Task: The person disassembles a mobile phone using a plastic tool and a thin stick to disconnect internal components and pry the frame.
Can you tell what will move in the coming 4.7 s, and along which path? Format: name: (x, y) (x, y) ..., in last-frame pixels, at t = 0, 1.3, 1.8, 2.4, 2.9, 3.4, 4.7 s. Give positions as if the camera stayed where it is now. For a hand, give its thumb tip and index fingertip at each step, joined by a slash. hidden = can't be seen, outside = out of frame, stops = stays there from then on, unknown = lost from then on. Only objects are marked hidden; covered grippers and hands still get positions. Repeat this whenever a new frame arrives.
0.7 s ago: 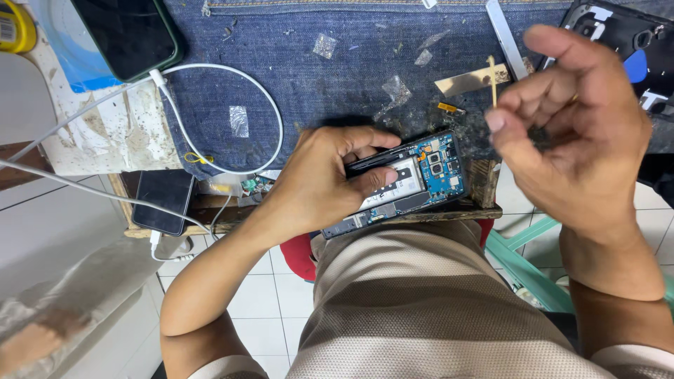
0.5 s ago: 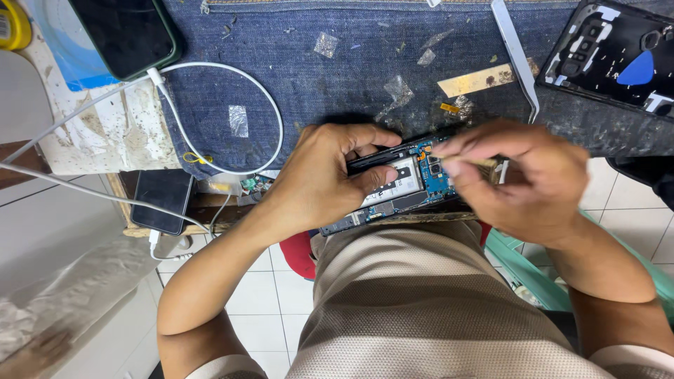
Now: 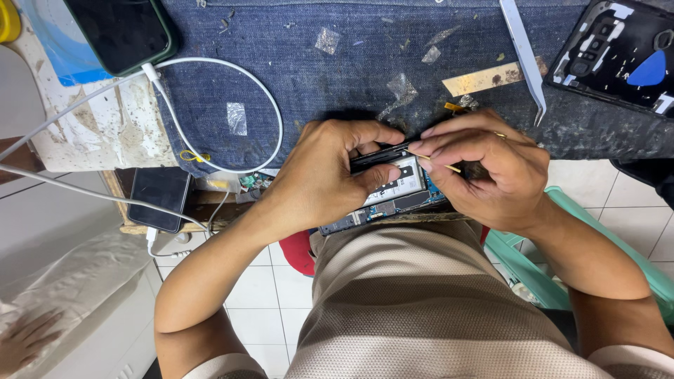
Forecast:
thin wooden stick: (438, 162) (434, 168) (433, 166) (449, 100) (421, 121) (412, 124) (451, 44)
left hand: (396, 174)/(399, 137) (396, 175)/(400, 136) (396, 174)/(400, 134) (396, 176)/(374, 130) (395, 176)/(365, 145) stops
right hand: (421, 154)/(437, 154) (418, 158)/(442, 164) (420, 158)/(443, 162) (455, 115)/(443, 118) (409, 155)/(409, 136) (417, 151)/(413, 139) (448, 64)/(443, 51)

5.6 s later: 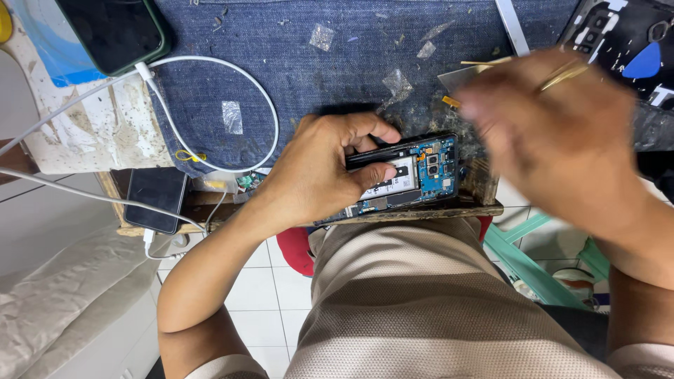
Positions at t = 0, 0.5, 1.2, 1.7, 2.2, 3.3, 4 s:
thin wooden stick: (487, 63) (487, 63) (487, 63) (498, 57) (484, 127) (433, 164) (436, 164)
right hand: (481, 110)/(473, 99) (501, 79)/(499, 74) (511, 87)/(516, 80) (505, 77)/(505, 72) (479, 124)/(494, 115) (428, 170)/(453, 171) (433, 167)/(459, 169)

